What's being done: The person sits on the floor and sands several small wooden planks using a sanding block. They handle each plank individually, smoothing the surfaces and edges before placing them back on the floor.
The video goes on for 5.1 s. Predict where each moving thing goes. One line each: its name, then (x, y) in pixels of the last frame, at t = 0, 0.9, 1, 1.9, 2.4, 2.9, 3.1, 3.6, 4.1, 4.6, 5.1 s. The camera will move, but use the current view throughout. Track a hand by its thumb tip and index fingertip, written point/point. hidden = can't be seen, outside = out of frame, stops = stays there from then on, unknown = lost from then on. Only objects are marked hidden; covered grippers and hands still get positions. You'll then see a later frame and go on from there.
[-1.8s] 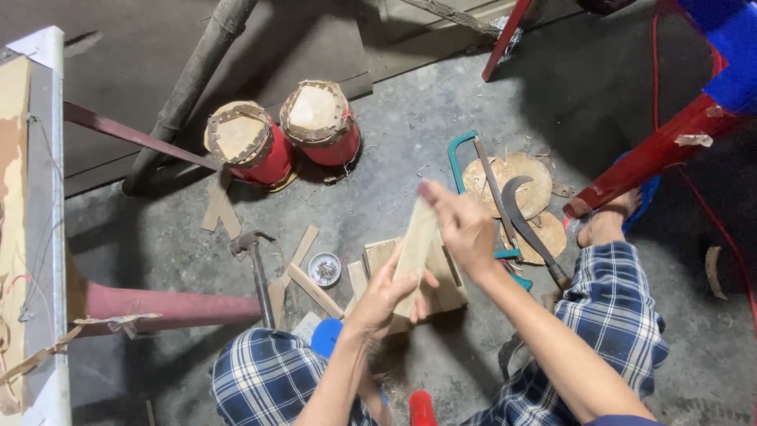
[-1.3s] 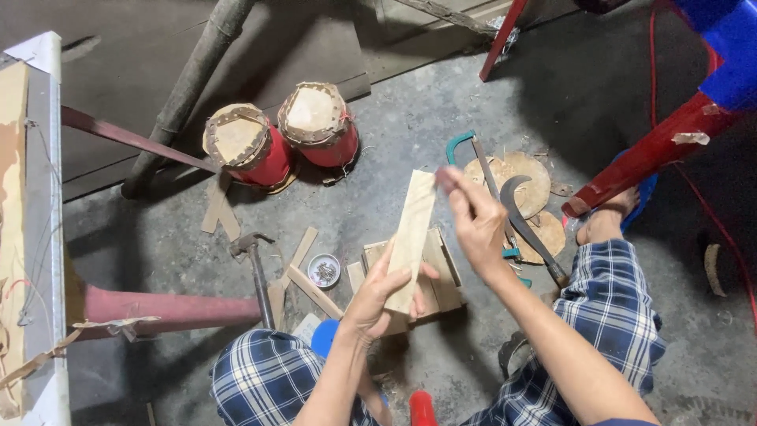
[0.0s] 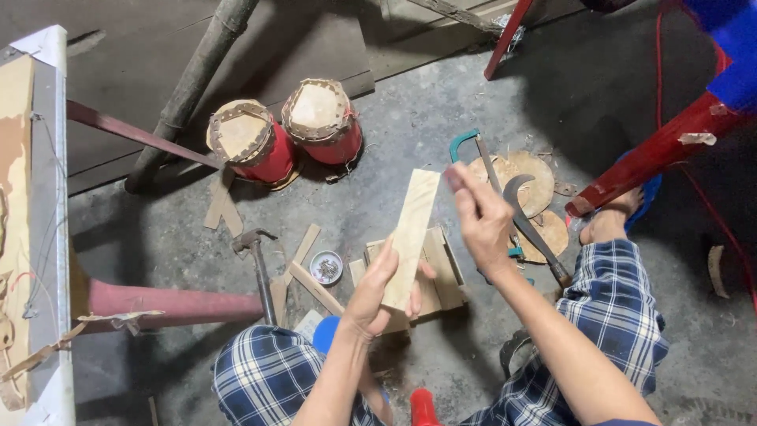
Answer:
dark red sanding block: (453, 179) (455, 174) (448, 183) (406, 248) (404, 249) (399, 262) (405, 245) (404, 244) (402, 258) (484, 166) (413, 232)
pale wooden plank: (412, 239) (417, 242) (401, 230) (383, 224) (387, 225) (386, 225) (390, 229) (395, 231) (395, 227) (419, 249) (408, 304)
left hand: (398, 253)/(409, 225) (403, 258)/(412, 231) (394, 250)/(401, 231) (380, 238)/(387, 229) (383, 237)/(390, 232) (382, 237)/(389, 229) (385, 240)/(392, 232) (390, 238)/(399, 229) (389, 238)/(391, 216) (409, 266)/(412, 235) (416, 261)/(424, 239)
right hand: (459, 188)/(453, 163) (460, 187)/(455, 167) (459, 191)/(451, 171) (410, 247)/(413, 252) (408, 249)/(411, 256) (405, 261)/(407, 264) (410, 245)/(415, 253) (407, 246)/(410, 252) (399, 260)/(407, 266) (486, 166)/(490, 192) (419, 234)/(434, 248)

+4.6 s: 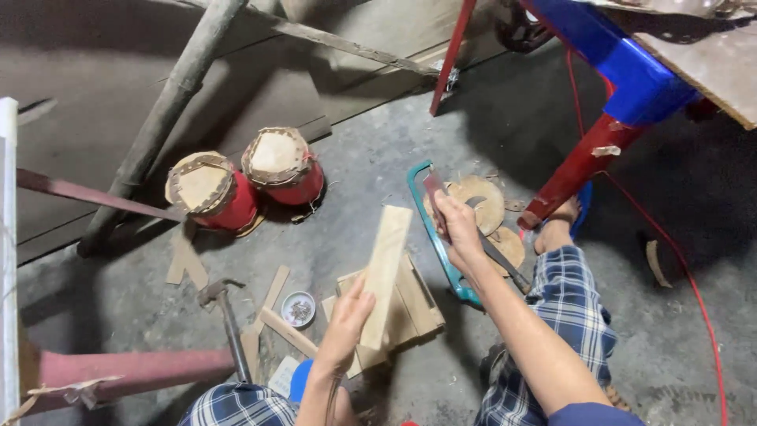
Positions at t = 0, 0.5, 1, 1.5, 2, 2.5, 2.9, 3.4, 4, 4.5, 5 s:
dark red sanding block: (434, 193) (376, 261) (394, 233) (418, 194) (401, 192) (385, 207) (379, 214) (363, 246) (362, 248) (373, 222) (369, 235)
pale wooden plank: (384, 277) (380, 332) (393, 305) (376, 260) (381, 258) (380, 267) (389, 292) (368, 309) (367, 315) (360, 311) (365, 308)
left hand: (376, 294)/(377, 265) (382, 289)/(388, 266) (386, 285)/(410, 282) (363, 281)/(387, 262) (373, 285)/(392, 273) (376, 288)/(382, 264) (391, 296)/(394, 274) (370, 274)/(379, 272) (367, 277)/(380, 283) (366, 275)/(380, 291) (365, 282)/(377, 281)
right hand: (436, 193)/(443, 216) (383, 262)/(398, 274) (398, 235)/(407, 252) (418, 186)/(416, 199) (405, 194)/(419, 211) (388, 208)/(402, 225) (382, 219)/(398, 230) (365, 249)/(377, 254) (364, 245)/(376, 248) (376, 226)/(387, 232) (370, 241)/(384, 242)

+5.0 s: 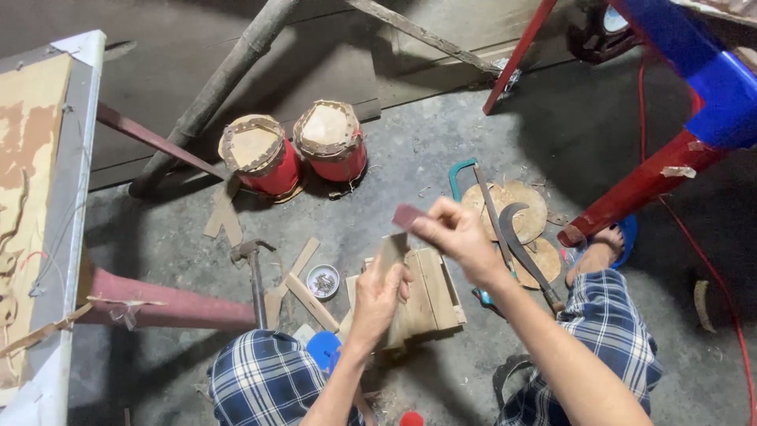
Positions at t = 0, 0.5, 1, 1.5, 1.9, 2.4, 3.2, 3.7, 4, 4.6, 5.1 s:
dark red sanding block: (408, 218) (400, 238) (417, 215) (406, 227) (398, 235) (407, 231) (428, 302) (425, 357) (456, 423) stops
pale wooden plank: (394, 288) (393, 293) (386, 289) (386, 291) (386, 294) (382, 291) (347, 317) (352, 310) (358, 306) (335, 280) (381, 295)
left hand: (399, 262)/(410, 263) (403, 264)/(413, 267) (395, 268)/(405, 270) (395, 269)/(404, 280) (395, 270)/(405, 272) (396, 269)/(404, 284) (339, 303)/(348, 291) (348, 302)/(342, 296) (355, 301)/(350, 288) (348, 289)/(340, 283) (396, 323)/(372, 300)
right hand: (409, 223)/(422, 227) (397, 244)/(416, 246) (420, 220)/(440, 227) (404, 233)/(424, 239) (397, 240)/(415, 243) (407, 235)/(429, 238) (432, 304)/(436, 302) (427, 358)/(425, 352) (494, 300)/(494, 304) (546, 311)/(564, 296) (504, 301)/(508, 292)

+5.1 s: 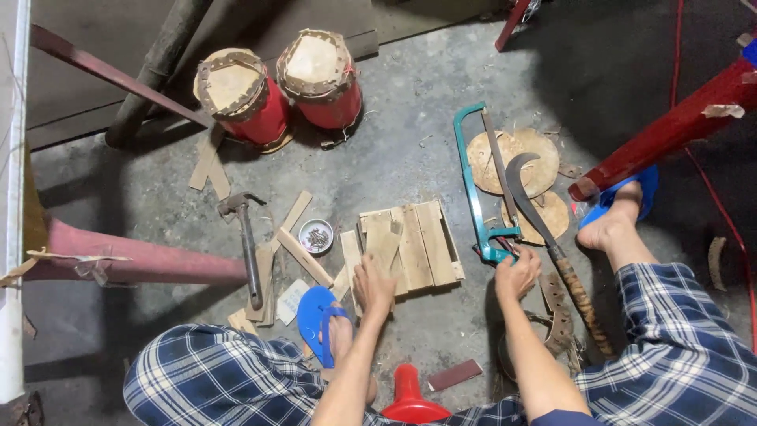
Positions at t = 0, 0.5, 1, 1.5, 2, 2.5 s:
pale wooden plank: (381, 251) (363, 241) (339, 238) (325, 235) (304, 239) (290, 255)
wide wooden plank: (373, 243) (350, 258) (316, 251) (323, 261) (291, 259) (293, 265)
narrow wooden strip: (387, 249) (377, 241) (355, 230) (358, 209) (313, 239) (285, 253)
tan wooden slat: hidden (389, 271) (389, 271) (389, 271) (387, 264) (387, 241)
left hand: (396, 279)/(372, 256) (377, 255)/(378, 239) (360, 253)/(352, 238) (340, 238)/(335, 226) (331, 247)/(314, 239) (306, 267)/(279, 259)
right hand: (508, 258)/(514, 249) (449, 232)/(445, 225) (398, 231)/(394, 238) (377, 248)/(379, 240) (375, 250)/(390, 249) (407, 263)/(402, 239)

